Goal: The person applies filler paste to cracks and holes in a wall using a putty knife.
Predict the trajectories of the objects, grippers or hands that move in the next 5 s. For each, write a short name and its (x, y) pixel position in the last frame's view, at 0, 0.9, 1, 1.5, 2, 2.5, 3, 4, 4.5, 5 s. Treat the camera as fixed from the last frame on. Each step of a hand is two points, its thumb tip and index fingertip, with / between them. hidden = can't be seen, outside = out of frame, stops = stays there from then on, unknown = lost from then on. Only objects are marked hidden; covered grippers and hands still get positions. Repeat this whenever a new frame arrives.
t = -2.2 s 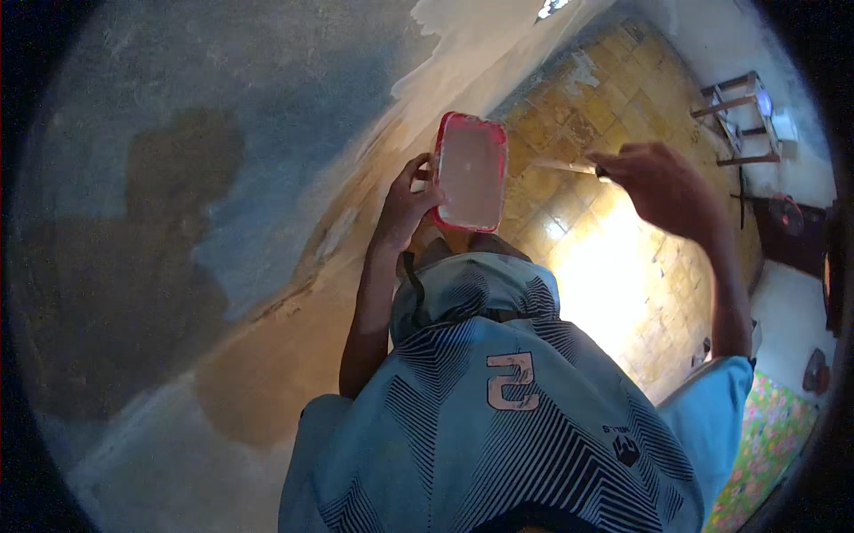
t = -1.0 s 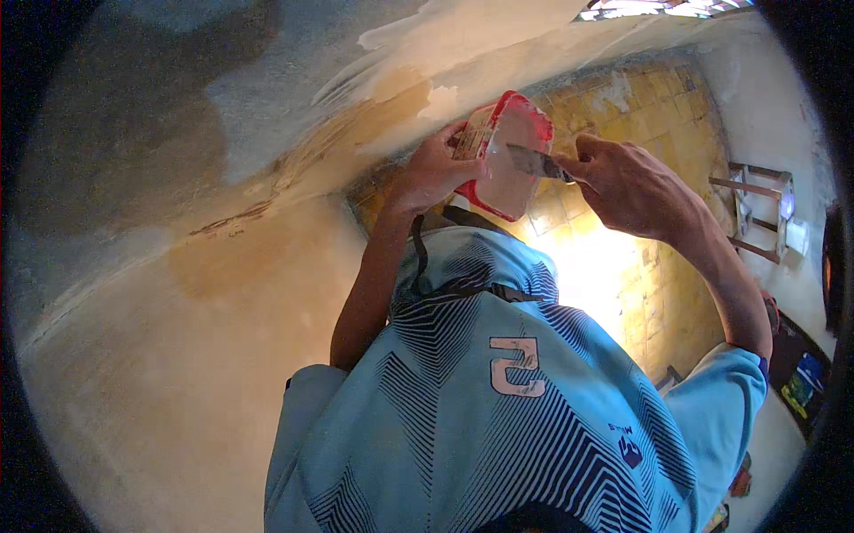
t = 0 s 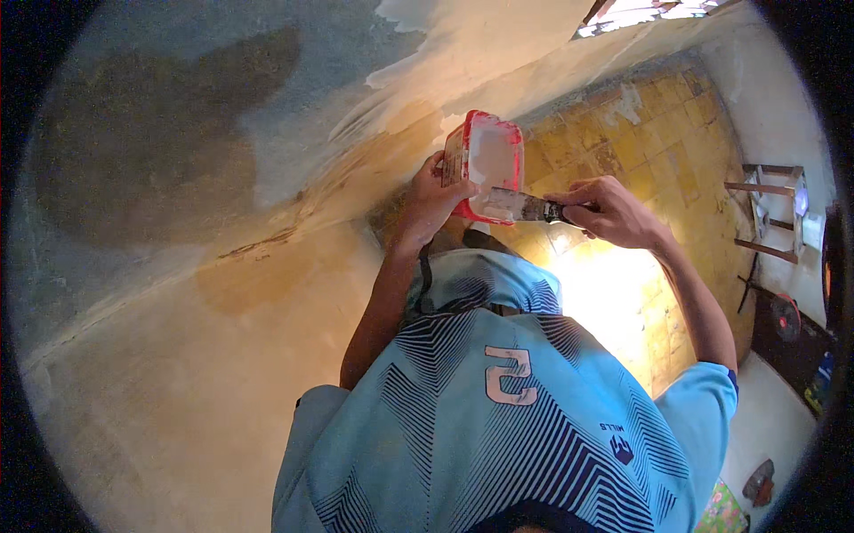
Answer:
red-rimmed plastic tub of filler paste: (486, 168) (445, 167) (448, 156) (417, 189) (452, 167) (493, 142) (528, 120) (458, 153) (440, 168) (434, 175)
putty knife with black and green handle: (547, 211) (509, 10) outside outside (416, 42) (578, 162) (640, 130) outside (495, 16) (476, 7)
left hand: (476, 189)/(459, 157) (429, 185)/(433, 164) (432, 177)/(436, 155) (396, 200)/(398, 179) (411, 186)/(421, 163) (457, 152)/(463, 127) (500, 131)/(493, 106) (433, 161)/(437, 146) (415, 168)/(425, 152) (408, 179)/(419, 165)
right hand: (571, 212)/(546, 203) (489, 57)/(527, 16) (489, 7)/outside outside (406, 108)/(429, 39) (615, 196)/(579, 169) (666, 166)/(642, 133) outside (461, 38)/(508, 5) (443, 16)/(499, 5)

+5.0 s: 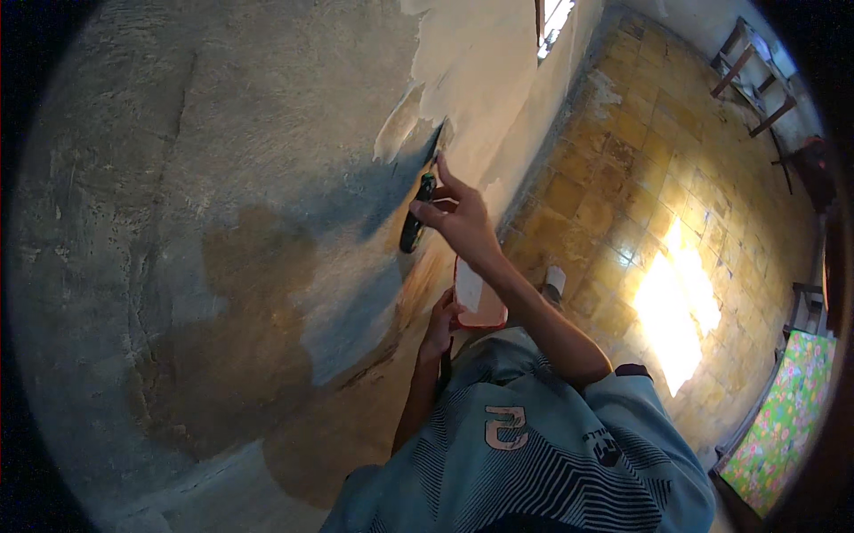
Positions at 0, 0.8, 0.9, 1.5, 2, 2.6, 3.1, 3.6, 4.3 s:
red-rimmed plastic tub of filler paste: (478, 292) (483, 283) (487, 282) (504, 259) (548, 231) (549, 214) (557, 205) (564, 214) (552, 207)
putty knife with black and green handle: (428, 180) (402, 259) (428, 213) (568, 225) (584, 233) (580, 233) (574, 211) stops
left hand: (460, 307)/(464, 288) (459, 300)/(464, 284) (461, 300)/(468, 284) (483, 281)/(477, 248) (531, 252)/(515, 221) (533, 233)/(520, 211) (542, 230)/(529, 204) (544, 235)/(539, 206) (536, 228)/(524, 204)
right hand: (413, 209)/(442, 160) (398, 290)/(415, 226) (411, 252)/(434, 193) (589, 247)/(561, 218) (606, 232)/(587, 236) (602, 254)/(574, 241) (596, 227)/(589, 223) stops

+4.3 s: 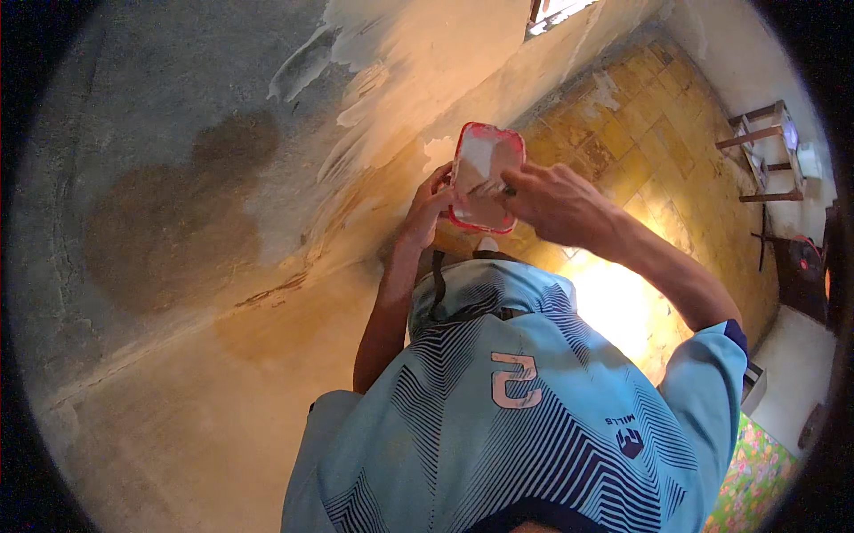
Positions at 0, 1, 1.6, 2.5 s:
putty knife with black and green handle: (502, 188) (517, 154) (490, 204) (520, 201)
left hand: (458, 193)/(459, 166) (471, 210)/(470, 173) (466, 194)/(460, 164) (473, 198)/(474, 173)
right hand: (527, 212)/(519, 207) (536, 150)/(533, 146) (506, 225)/(497, 214) (548, 202)/(530, 197)

